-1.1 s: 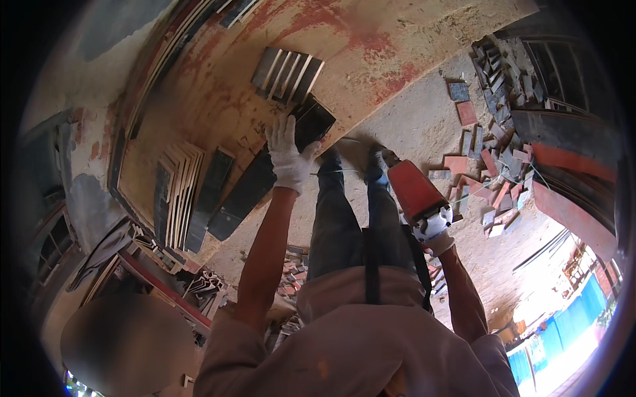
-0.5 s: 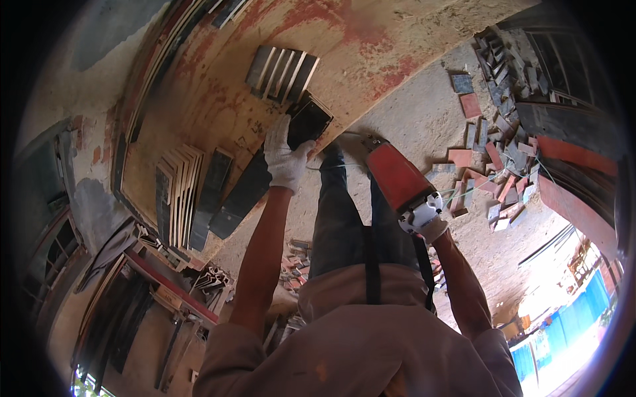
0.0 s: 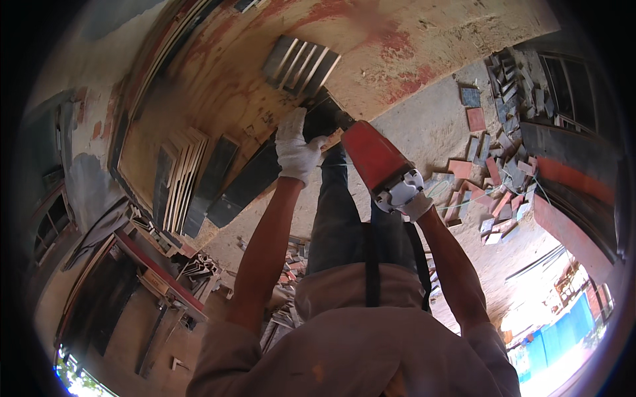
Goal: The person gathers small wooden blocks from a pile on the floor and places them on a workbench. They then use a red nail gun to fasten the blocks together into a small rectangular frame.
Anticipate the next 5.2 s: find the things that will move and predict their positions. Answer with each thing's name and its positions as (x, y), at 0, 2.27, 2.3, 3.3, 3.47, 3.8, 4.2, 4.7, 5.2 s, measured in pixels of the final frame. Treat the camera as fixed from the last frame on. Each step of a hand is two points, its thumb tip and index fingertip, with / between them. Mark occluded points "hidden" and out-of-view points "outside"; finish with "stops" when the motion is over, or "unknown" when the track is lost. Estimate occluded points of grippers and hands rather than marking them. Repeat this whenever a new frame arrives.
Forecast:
red nail gun: (376, 159) (427, 177) (426, 177) (412, 187) (409, 191) (413, 202) (415, 195) (404, 184) (395, 170)
long black plank: (261, 171) (203, 194) (204, 195) (199, 203) (199, 195) stops
small black wooden block: (319, 118) (227, 153) (229, 153) (214, 158) (207, 166) stops
small black wooden block: (277, 58) (277, 58) (277, 58) (277, 58) (277, 58) (281, 53) (319, 109) stops
left hand: (323, 137)/(304, 109) (232, 178)/(206, 160) (234, 177)/(207, 158) (218, 178)/(207, 161) (255, 133)/(239, 117) (299, 67)/(266, 52) (325, 130)/(300, 102) stops
right hand: (381, 187)/(383, 164) (438, 215)/(439, 200) (438, 215)/(439, 200) (416, 217)/(417, 206) (411, 220)/(411, 209) (407, 235)/(408, 224) (407, 232)/(405, 214) (406, 218)/(405, 204) (397, 206)/(400, 178)

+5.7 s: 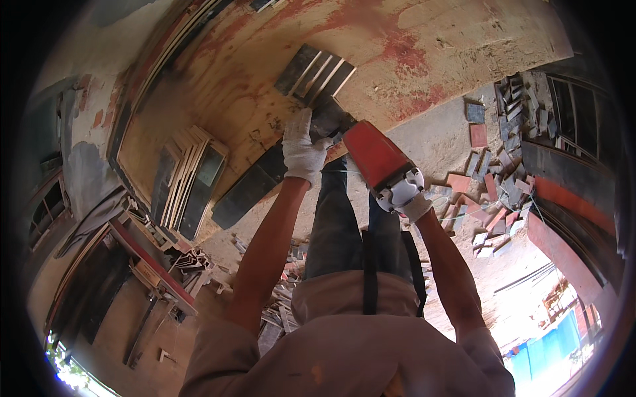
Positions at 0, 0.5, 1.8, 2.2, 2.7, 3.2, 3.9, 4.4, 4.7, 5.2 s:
red nail gun: (377, 157) (378, 154) (403, 184) (426, 186) (426, 189) (419, 204) (463, 205) (493, 177) (489, 177) (558, 140)
long black plank: (266, 172) (266, 172) (259, 183) (237, 201) (195, 212) (196, 199) stops
small black wooden block: (327, 119) (326, 121) (315, 133) (276, 149) (217, 160) (206, 170) stops
small black wooden block: (295, 68) (295, 68) (295, 68) (295, 68) (295, 68) (295, 68) (327, 125) (313, 138) stops
left hand: (327, 140)/(309, 110) (330, 140)/(310, 111) (312, 163)/(289, 130) (279, 178)/(252, 150) (225, 182)/(200, 164) (264, 149)/(243, 133) (320, 150)/(303, 121) (441, 189)/(447, 164) (439, 173)/(437, 167) (504, 143)/(504, 142)
right hand: (381, 187)/(375, 170) (386, 181)/(379, 168) (405, 219)/(408, 199) (412, 215)/(416, 201) (417, 218)/(419, 212) (410, 232)/(412, 235) (442, 223)/(443, 238) (485, 197)/(482, 216) (469, 194)/(462, 198) (547, 147)/(542, 148)

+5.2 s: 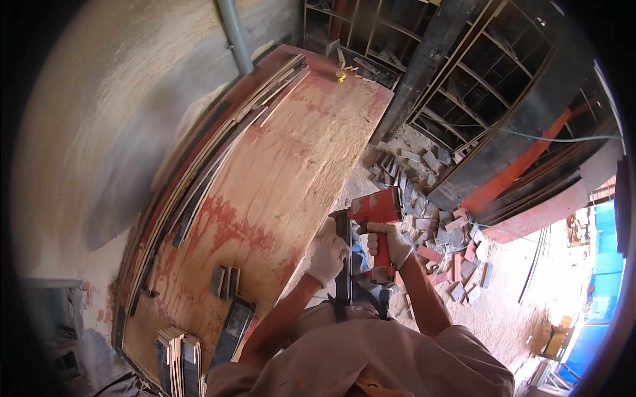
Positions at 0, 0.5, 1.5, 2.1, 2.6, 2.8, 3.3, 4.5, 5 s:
red nail gun: (376, 210) (373, 144) (345, 128) (345, 128) (345, 128) (345, 128) (345, 128) (350, 124) (349, 119)
silver strip of nails: hidden hidden hidden hidden hidden (360, 77) (355, 94) (328, 150) (334, 140)
left hand: (345, 252)/(344, 251) (363, 208)/(355, 206) (375, 178)/(367, 179) (384, 155)/(378, 155) (387, 167)/(382, 166) (385, 155)/(381, 159) (366, 94)/(363, 100) (330, 144)/(336, 148) (336, 135)/(343, 139)
right hand: (371, 225)/(368, 230) (370, 149)/(369, 153) (353, 81)/(360, 83) (347, 75)/(348, 79) (365, 87)/(362, 81) (360, 73)/(361, 72) (353, 90)/(351, 94) (361, 140)/(360, 142) (364, 141)/(364, 143)

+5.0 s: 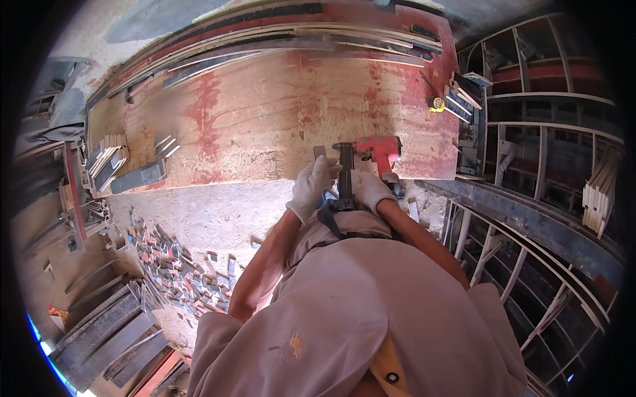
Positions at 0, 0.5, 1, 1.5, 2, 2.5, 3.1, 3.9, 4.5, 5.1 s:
red nail gun: (376, 152) (378, 151) (377, 151) (377, 152) (372, 153) (344, 137) (202, 122) (193, 256) (199, 302) (223, 274)
small black wooden block: hidden hidden hidden hidden hidden (160, 140) (160, 140) (160, 140) (174, 132) (161, 156)
silver strip of nails: (320, 156) (354, 162) (351, 163) (351, 171) hidden hidden hidden hidden hidden hidden
left hand: (321, 158)/(334, 162) (346, 166)/(344, 159) (345, 173)/(344, 177) (344, 183)/(346, 182) (361, 189)/(357, 188) (288, 178)/(283, 157) (178, 180)/(179, 174) (172, 168)/(167, 147) (178, 153)/(173, 133) (158, 169)/(152, 151)
right hand: (353, 184)/(356, 182) (361, 171)/(363, 164) (361, 183)/(365, 184) (360, 190)/(356, 188) (379, 152)/(372, 156) (345, 136)/(342, 142) (191, 141)/(199, 151) (147, 181)/(157, 182) (200, 293)/(210, 298) (210, 281)/(212, 285)

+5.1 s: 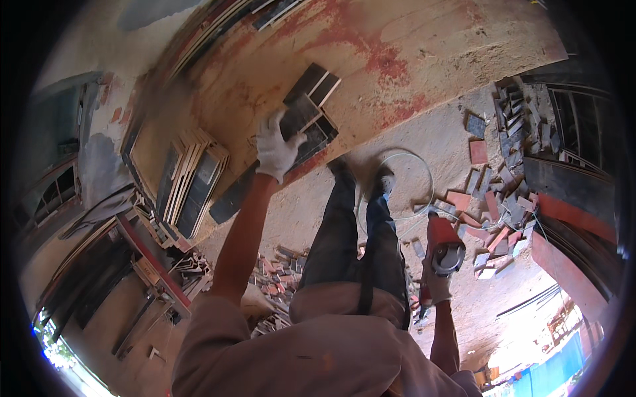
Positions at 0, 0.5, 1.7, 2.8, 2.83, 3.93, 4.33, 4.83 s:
red nail gun: (443, 243) (421, 204) (413, 206) (384, 187) (382, 186) (379, 169) (358, 178) (351, 179)
small black wooden block: (299, 116) (305, 141) (260, 108) (254, 104) stops
left hand: (303, 135)/(284, 110) (305, 159)/(289, 135) (288, 128)/(239, 102) (312, 152)/(293, 129) (312, 153)/(293, 129) (315, 151)/(295, 127) (308, 159)/(288, 134) (306, 160)/(291, 136)
right hand: (422, 264)/(425, 268) (411, 244)/(411, 232) (400, 243)/(404, 231) (385, 218)/(385, 200) (385, 216)/(384, 197) (396, 183)/(387, 174) (377, 182)/(365, 178) (370, 177)/(357, 176)

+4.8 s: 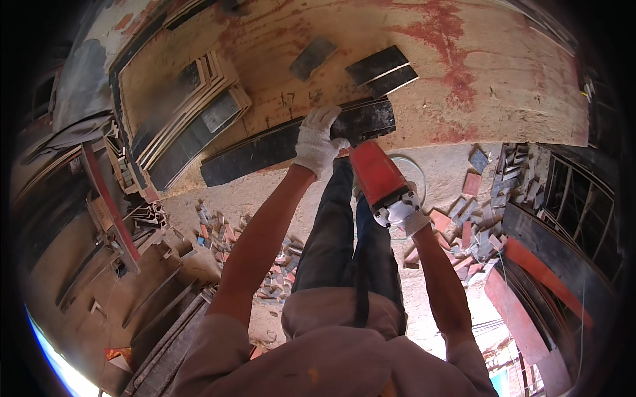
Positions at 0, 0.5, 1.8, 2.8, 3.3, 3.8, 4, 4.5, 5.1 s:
red nail gun: (379, 177) (416, 169) (424, 219) (410, 213) (390, 189) (391, 170) (394, 173) (392, 187) (381, 179)
long black plank: (288, 143) (291, 141) (190, 134) stops
small black wooden block: (365, 120) (363, 120) (209, 113) stops
small black wooden block: (312, 58) (312, 58) (312, 58) (367, 119) stops
left hand: (344, 142)/(339, 110) (345, 141)/(339, 109) (310, 85)/(291, 62) (354, 137)/(351, 106) (351, 136)/(349, 107) (353, 135)/(351, 104) (355, 136)/(352, 104) (356, 141)/(348, 102) (346, 145)/(341, 106)
right hand: (400, 182)/(385, 176) (429, 197)/(417, 186) (409, 254)/(412, 242) (392, 249)/(396, 231) (387, 230)/(384, 216) (393, 194)/(388, 181) (400, 196)/(395, 183) (403, 196)/(395, 185) (390, 187)/(383, 177)

